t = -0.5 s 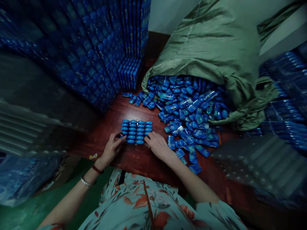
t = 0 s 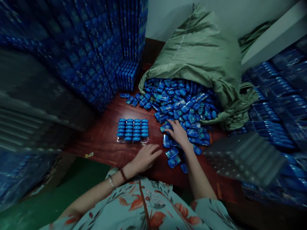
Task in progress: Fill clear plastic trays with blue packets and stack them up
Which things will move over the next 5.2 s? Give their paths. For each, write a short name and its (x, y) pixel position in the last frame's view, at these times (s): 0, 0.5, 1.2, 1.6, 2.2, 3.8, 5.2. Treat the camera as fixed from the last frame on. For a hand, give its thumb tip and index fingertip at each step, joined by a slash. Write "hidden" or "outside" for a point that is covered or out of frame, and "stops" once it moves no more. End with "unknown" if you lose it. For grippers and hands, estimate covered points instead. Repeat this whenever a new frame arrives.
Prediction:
clear plastic tray of blue packets: (133, 131) (133, 131) (133, 131) (133, 131) (132, 128) (123, 56) (126, 55)
blue packet: (166, 141) (155, 140) (112, 146) (119, 139) (119, 132) hidden hidden
blue packet: (166, 128) (165, 130) (144, 140) (145, 136) (143, 136) hidden hidden
left hand: (153, 153)/(161, 148) (154, 150)/(161, 142) (111, 149)/(110, 141) (113, 146)/(121, 139) (115, 141)/(123, 137) (123, 67)/(116, 67) (159, 126)/(160, 112)
right hand: (166, 127)/(167, 121) (167, 132)/(166, 129) (147, 142)/(143, 143) (147, 143)/(144, 134) (148, 142)/(143, 134) (134, 45)/(137, 46) (171, 159)/(186, 150)

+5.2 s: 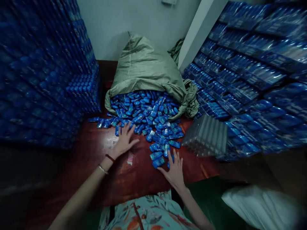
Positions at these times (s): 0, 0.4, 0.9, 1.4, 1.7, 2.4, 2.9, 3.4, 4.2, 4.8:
clear plastic tray: hidden hidden hidden hidden hidden hidden hidden (197, 148) (185, 150) (147, 161)
tall stack of clear plastic trays: (205, 136) (205, 136) (205, 136) (205, 136) (205, 136) (205, 136) (205, 136) (205, 136) (205, 136) (199, 129)
left hand: (136, 140)/(133, 126) (128, 143)/(123, 130) (123, 139)/(113, 129) (125, 139)/(122, 130) (127, 144)/(125, 134) (137, 153)/(138, 142) (139, 160)/(141, 148) (142, 162)/(145, 151) (159, 161)/(160, 146) (144, 161)/(143, 159)
right hand: (158, 166)/(167, 151) (133, 145)/(139, 132) (160, 140)/(165, 133) (135, 136)/(134, 130) (145, 142)/(139, 136) (195, 152)/(206, 145) (199, 152)/(214, 148) (199, 151)/(204, 148) (185, 156)/(183, 153) (208, 117)/(214, 113)

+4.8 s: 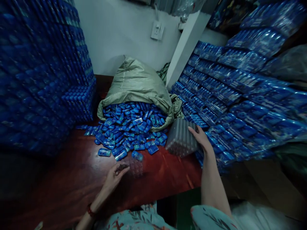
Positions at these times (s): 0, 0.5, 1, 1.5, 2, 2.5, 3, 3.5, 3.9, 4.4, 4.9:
clear plastic tray: (131, 168) (127, 169) (154, 181) (175, 165) (172, 175) (175, 163) (181, 155) (181, 155) (177, 155) (128, 178) (101, 180)
tall stack of clear plastic trays: (182, 137) (185, 132) (185, 132) (185, 132) (185, 132) (185, 132) (184, 128) (187, 137) (185, 138) (185, 140) (183, 141)
thin bunch of clear plastic trays: hidden (176, 169) (173, 173) (181, 155) (180, 146) (182, 137) hidden hidden hidden hidden hidden
left hand: (129, 167)/(128, 166) (125, 170)/(124, 168) (152, 172)/(154, 173) (165, 150)/(168, 153) (169, 163)/(167, 163) (173, 151)/(170, 151) (178, 143)/(175, 145) (177, 142)/(175, 144) (173, 143)/(171, 144) (125, 163)/(124, 162) (92, 190)/(92, 182)
right hand: (190, 126)/(195, 124) (210, 144)/(205, 137) (172, 189)/(185, 177) (190, 166)/(189, 158) (190, 140)/(190, 137) (196, 133)/(193, 131) (186, 113)/(183, 114) (195, 123)/(198, 125) (190, 128)/(189, 121) (168, 139)/(168, 130) (118, 152)/(119, 141)

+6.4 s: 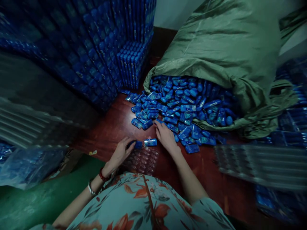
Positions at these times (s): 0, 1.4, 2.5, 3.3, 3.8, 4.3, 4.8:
clear plastic tray: (141, 158) (141, 158) (141, 158) (141, 158) (141, 158) (140, 155) (138, 151)
blue packet: (137, 145) (135, 146) (132, 145) (135, 148) (137, 149) (136, 144) (136, 137)
blue packet: (157, 122) (146, 146) (144, 147) (143, 148) (142, 149) (143, 145) (144, 140)
blue packet: (151, 142) (151, 142) (151, 142) (151, 142) (151, 142) (151, 142) (151, 133)
left hand: (135, 143)/(137, 140) (131, 151)/(137, 144) (126, 151)/(133, 143) (131, 149)/(134, 148) (129, 152)/(138, 147) (135, 146)/(141, 142) (137, 125)/(135, 118)
right hand: (156, 131)/(154, 122) (151, 152)/(147, 145) (151, 151)/(146, 145) (148, 152)/(142, 145) (147, 152)/(142, 146) (148, 147)/(142, 140) (155, 135)/(155, 130)

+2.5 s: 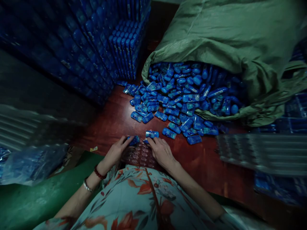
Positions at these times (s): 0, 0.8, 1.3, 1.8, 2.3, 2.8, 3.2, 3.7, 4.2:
clear plastic tray: (139, 153) (139, 153) (139, 153) (142, 151) (140, 146) stops
blue packet: (134, 141) (137, 143) (138, 144) (138, 139) (137, 133) stops
blue packet: (146, 142) (145, 143) (144, 144) (145, 140) (146, 135) stops
blue packet: hidden hidden hidden (137, 117) (136, 116) (124, 122) (136, 135) stops
blue packet: (152, 134) (152, 134) (152, 134) (152, 134) (152, 126) (165, 137) (150, 140) (145, 138) (145, 138)
left hand: (127, 146)/(134, 137) (132, 144)/(136, 142) (131, 146)/(140, 141) (136, 140)/(142, 136) (137, 119)/(134, 112) (125, 125)/(123, 121) (131, 140)/(136, 135) (137, 141)/(142, 138) (150, 120)/(146, 119)
right hand: (153, 145)/(147, 139) (150, 146)/(143, 139) (149, 146)/(143, 140) (150, 140)/(144, 134) (156, 128)/(156, 123) (167, 141)/(165, 136) (154, 141)/(150, 135) (148, 139)/(147, 136) (172, 138)/(168, 132)

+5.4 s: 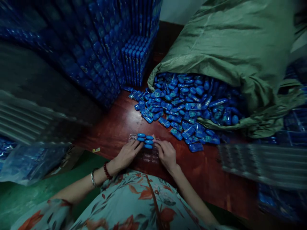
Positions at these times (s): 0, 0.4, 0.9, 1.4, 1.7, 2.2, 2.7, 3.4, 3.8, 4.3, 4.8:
clear plastic tray: (144, 149) (144, 149) (144, 149) (132, 144) (139, 140) (141, 142) (142, 141) stops
blue packet: (141, 144) (138, 139) stops
blue packet: (149, 146) (146, 140) stops
blue packet: hidden (144, 112) (122, 132) (123, 142) (129, 140) (136, 143) stops
blue packet: hidden (155, 118) (159, 153) (137, 150) (142, 144) (144, 144) stops
blue packet: hidden hidden (147, 118) (147, 118) (147, 118) (147, 118) (147, 118) (138, 136) (131, 149) (138, 148) (141, 150)
blue packet: hidden hidden (164, 137) (164, 137) (164, 137) (164, 137) (165, 136) (164, 145) (149, 151) stops
left hand: (138, 149)/(144, 145) (145, 116)/(147, 112) (122, 133)/(122, 131) (119, 146)/(123, 142) (124, 148)/(132, 143) (133, 147)/(141, 143) (137, 129)/(144, 127) unknown
right hand: (156, 143)/(154, 141) (158, 120)/(156, 115) (161, 152)/(161, 148) (141, 154)/(139, 149) (147, 148)/(141, 144) (149, 147)/(142, 143) (172, 149)/(162, 137) (167, 148)/(165, 144) (153, 155)/(149, 149) (147, 148)/(145, 145) (142, 154)/(142, 143)

